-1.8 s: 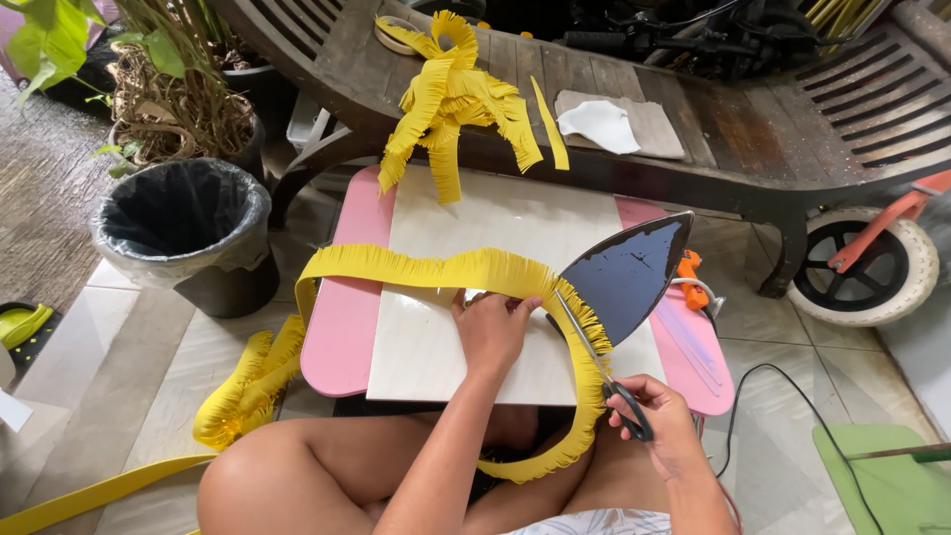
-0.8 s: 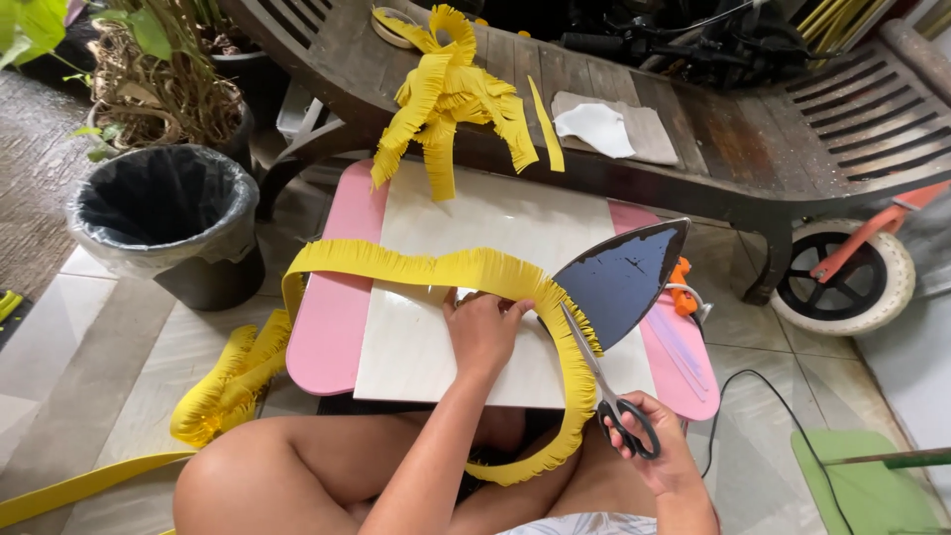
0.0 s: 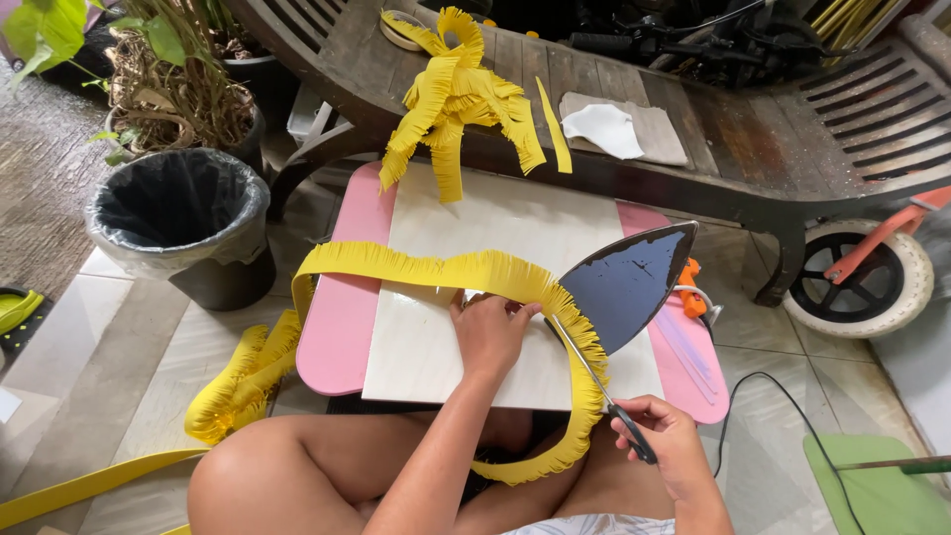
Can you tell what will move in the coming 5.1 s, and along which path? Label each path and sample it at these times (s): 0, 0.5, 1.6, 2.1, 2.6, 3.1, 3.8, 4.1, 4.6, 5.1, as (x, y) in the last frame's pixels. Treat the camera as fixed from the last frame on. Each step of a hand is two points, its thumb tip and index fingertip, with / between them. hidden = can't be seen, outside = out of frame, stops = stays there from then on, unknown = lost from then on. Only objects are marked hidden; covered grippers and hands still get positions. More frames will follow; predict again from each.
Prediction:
black-handled scissors: (611, 401) (614, 402) (599, 391) (605, 383) (617, 382) (596, 413) (614, 414) (616, 412) (618, 396) (626, 395)
right hand: (618, 424)/(616, 404) (626, 428)/(623, 413) (605, 409)/(606, 396) (616, 402)/(615, 395) (641, 398)/(630, 399) (602, 437)/(603, 422) (616, 445)/(621, 424) (631, 440)/(624, 417) (633, 419)/(631, 404) (650, 410)/(639, 410)

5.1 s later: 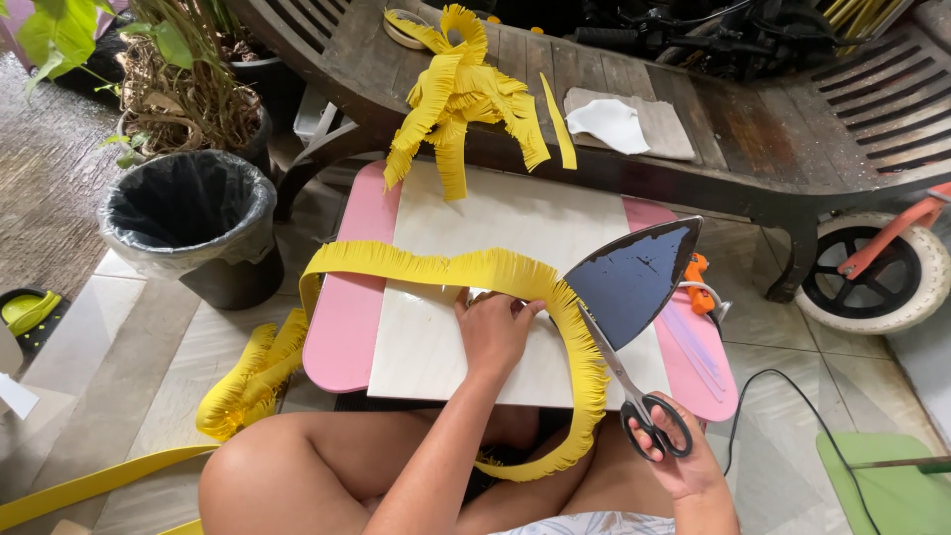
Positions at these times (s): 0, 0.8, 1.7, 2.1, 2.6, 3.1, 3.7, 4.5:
black-handled scissors: (633, 394) (622, 380) (611, 408) (614, 405) (626, 407) (632, 399) (612, 405) (621, 418)
right hand: (657, 409)/(646, 409) (647, 399)/(635, 398) (617, 432)/(618, 418) (621, 432)/(622, 419) (638, 433)/(635, 415) (654, 417)/(645, 420) (625, 426)/(622, 416) (624, 449)/(628, 431)

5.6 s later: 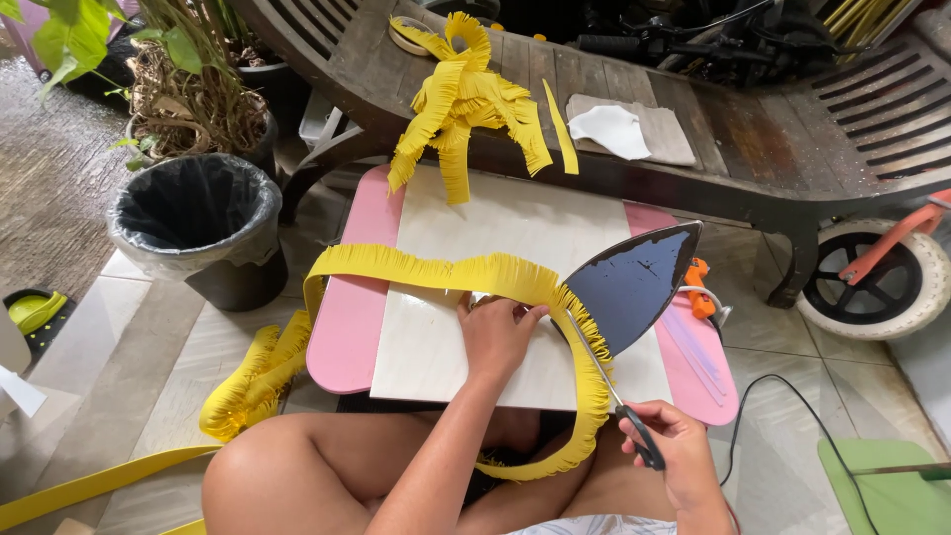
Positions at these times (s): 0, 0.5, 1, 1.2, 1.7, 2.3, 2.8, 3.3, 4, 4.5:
black-handled scissors: (618, 401) (612, 395) (612, 379) (615, 387) (745, 397) (732, 382) (838, 469) stops
long yellow fringed foam strip: (520, 278) (519, 278) (519, 280) (523, 279) (524, 286) (562, 321) (568, 348) (573, 357) (582, 371) (553, 364)
left hand: (546, 307)/(525, 314) (546, 308)/(526, 315) (546, 309)/(527, 317) (548, 307)/(528, 319) (542, 320)/(529, 298) (554, 349)/(564, 367) (583, 393)/(587, 393) (603, 405)/(584, 416) (591, 399)/(592, 425) (560, 402)/(562, 419)
right hand: (630, 425)/(626, 406) (627, 410)/(622, 410) (625, 394)/(622, 391) (626, 402)/(623, 399) (726, 419)/(725, 402) (684, 391)/(695, 390) (724, 395)/(664, 387) (617, 372)/(577, 379) (647, 349)/(592, 385) (593, 401)/(555, 416)

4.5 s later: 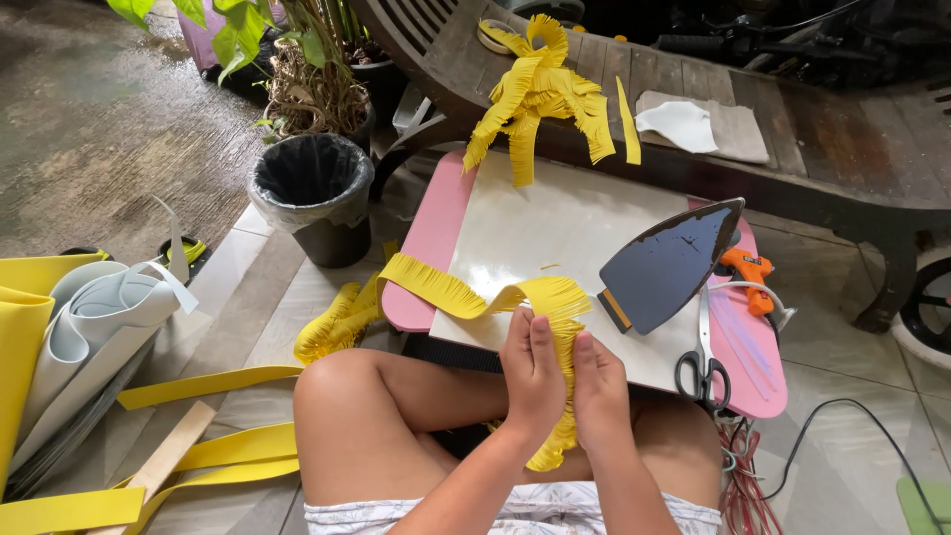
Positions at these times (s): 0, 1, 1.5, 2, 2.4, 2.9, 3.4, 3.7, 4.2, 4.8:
long yellow fringed foam strip: (550, 299) (565, 332) (569, 334) (574, 343) (564, 324) (563, 326) (536, 309) (505, 293) (546, 283) (541, 286)
left hand: (544, 319)/(549, 340) (567, 352)/(564, 368) (575, 357)/(560, 372) (572, 355)/(567, 375) (561, 347)/(556, 365) (570, 351)/(558, 365) (528, 336)/(533, 348) (499, 323)/(503, 329) (537, 338)/(546, 364) (527, 336)/(539, 359)
right hand: (584, 336)/(555, 351) (578, 383)/(568, 358) (588, 381)/(574, 345) (590, 380)/(576, 356) (620, 350)/(582, 357) (600, 340)/(566, 350) (617, 334)/(571, 346) (578, 359)/(538, 366) (578, 342)/(564, 357) (562, 360)/(550, 356)

